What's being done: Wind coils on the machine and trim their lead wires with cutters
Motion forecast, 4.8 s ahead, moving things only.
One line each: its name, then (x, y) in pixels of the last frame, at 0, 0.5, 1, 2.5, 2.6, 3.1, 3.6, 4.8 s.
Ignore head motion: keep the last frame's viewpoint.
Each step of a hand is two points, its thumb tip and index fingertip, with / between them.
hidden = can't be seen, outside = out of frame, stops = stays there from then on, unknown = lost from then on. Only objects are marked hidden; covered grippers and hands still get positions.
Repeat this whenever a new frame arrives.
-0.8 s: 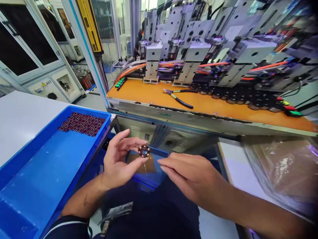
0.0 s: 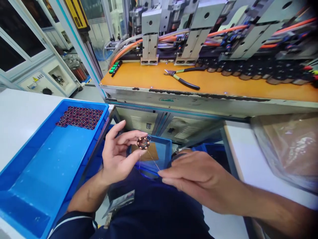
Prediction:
copper-wound stator coil: (144, 143) (155, 150) (160, 154) (165, 174) (160, 168) (160, 164) (158, 170) (158, 174)
left hand: (147, 153)/(128, 124) (158, 161)/(143, 127) (159, 165)/(146, 130) (164, 187)/(166, 166) (161, 182)/(162, 161) (161, 177)/(162, 158) (159, 189)/(162, 161) (157, 193)/(162, 166)
right hand: (165, 176)/(159, 183) (158, 148)/(164, 155) (169, 154)/(171, 160) (158, 163)/(163, 162) (157, 153)/(166, 157) (163, 160)/(167, 164) (166, 163)/(170, 175) (172, 177)/(163, 172)

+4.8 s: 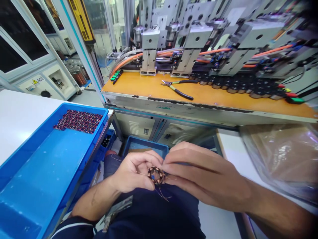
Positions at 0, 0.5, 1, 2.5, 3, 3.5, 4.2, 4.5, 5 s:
copper-wound stator coil: (157, 176) (158, 172) (161, 165) (156, 169) (156, 164) (158, 173) (160, 164) (156, 155) (155, 155)
left hand: (156, 194)/(160, 169) (160, 190)/(163, 167) (161, 181)/(162, 157) (149, 187)/(143, 166) (150, 177)/(155, 160) (148, 172)/(161, 167) (148, 163)/(159, 158) (157, 163)/(153, 153) (160, 166)/(151, 152)
right hand: (169, 179)/(162, 174) (171, 174)/(167, 178) (171, 163)/(169, 167) unknown

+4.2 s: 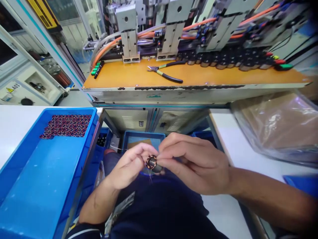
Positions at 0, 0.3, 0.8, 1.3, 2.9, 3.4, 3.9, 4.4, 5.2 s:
copper-wound stator coil: (154, 163) (150, 152) (147, 153) (149, 154) (147, 150) (143, 151) (118, 142) (127, 140) (131, 143)
cutters with green-black handles: (165, 71) (165, 71) (165, 71) (165, 71) (165, 71) (165, 71) (161, 75) (170, 154) (157, 162)
left hand: (141, 165)/(153, 155) (151, 161)/(146, 150) (154, 165)/(143, 151) (152, 169)/(145, 155) (151, 155)/(155, 148) (143, 159)/(149, 154) (121, 148)/(121, 142) (129, 147)/(130, 141) (132, 150)/(134, 144)
right hand: (160, 158)/(161, 168) (163, 152)/(162, 164) (159, 150)/(162, 158) (151, 165)/(148, 164) unknown

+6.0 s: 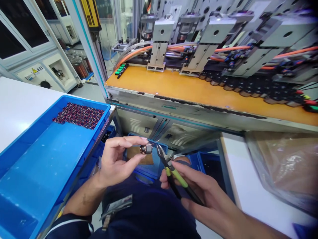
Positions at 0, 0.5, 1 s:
cutters with green-black handles: (174, 176) (169, 176) (169, 170)
right hand: (183, 198)/(173, 164) (178, 200)/(169, 165) (174, 186)/(161, 159)

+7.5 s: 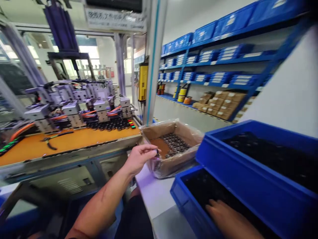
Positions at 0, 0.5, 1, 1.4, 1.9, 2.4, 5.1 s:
bare metal stator core: (158, 153) (128, 185) (139, 196) (145, 198) (155, 207) (154, 206) (144, 196)
black plastic end cap: hidden hidden (157, 205) (159, 204) (159, 208) (158, 208) (141, 195)
left hand: (158, 150)/(158, 148) (130, 193)/(131, 176) (140, 206)/(145, 191) (148, 217)/(149, 191) (162, 225)/(161, 200) (160, 226)/(160, 198) (149, 215)/(150, 192)
right hand: (213, 211)/(200, 211) (200, 192)/(202, 201) (160, 211)/(156, 208) (157, 209)/(159, 210) (159, 213)/(159, 215) (162, 210)/(157, 204) (175, 207)/(176, 209)

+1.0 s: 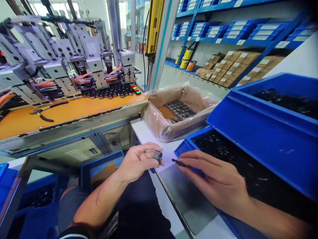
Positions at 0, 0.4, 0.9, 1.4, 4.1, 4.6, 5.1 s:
bare metal stator core: (158, 157) (162, 158) (174, 164) (174, 164) (162, 156) (174, 165) (174, 168)
black plastic end cap: (177, 162) (179, 161) (179, 164) (179, 165) (159, 156) (170, 165) (170, 167)
black plastic end cap: hidden hidden hidden hidden (208, 150) (180, 166) (179, 169)
left hand: (161, 165)/(163, 151) (168, 173)/(166, 152) (183, 177)/(181, 158) (181, 178)/(180, 156) (173, 172)/(168, 152) (185, 181)/(180, 160) (184, 186)/(178, 162)
right hand: (181, 167)/(177, 165) (177, 166)/(180, 166) (180, 169)/(180, 170) (184, 166)/(179, 161) (203, 162)/(202, 163) (185, 170)/(184, 164) (188, 175)/(181, 170)

